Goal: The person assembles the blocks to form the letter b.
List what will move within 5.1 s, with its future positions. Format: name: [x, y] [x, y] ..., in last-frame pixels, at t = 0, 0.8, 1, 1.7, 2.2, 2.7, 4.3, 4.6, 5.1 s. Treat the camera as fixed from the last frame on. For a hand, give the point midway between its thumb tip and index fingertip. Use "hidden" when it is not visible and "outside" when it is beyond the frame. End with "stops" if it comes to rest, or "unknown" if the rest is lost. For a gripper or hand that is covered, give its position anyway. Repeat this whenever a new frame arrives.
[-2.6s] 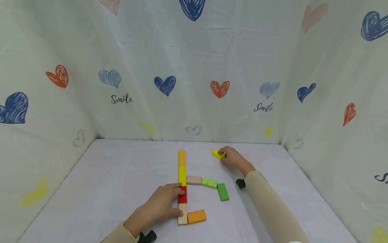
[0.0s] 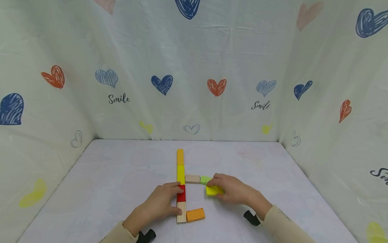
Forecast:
yellow wooden block: [214, 191] [211, 206] [211, 208] stops
right hand: [210, 194] [208, 210] [208, 211] [204, 215] [204, 216] [203, 216] [205, 213] [215, 193] [219, 194]

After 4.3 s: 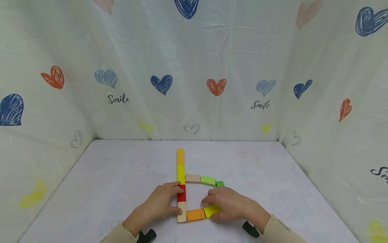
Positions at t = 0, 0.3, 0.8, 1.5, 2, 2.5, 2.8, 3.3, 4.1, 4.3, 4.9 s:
dark green wooden block: [220, 184] [221, 190] [222, 191] [222, 195] [222, 195] [221, 195] [221, 195] [221, 195] [221, 192] stops
right hand: [205, 213] [215, 192] [219, 193] [214, 203] [210, 212] [208, 196] [208, 184] [207, 184] [219, 193] stops

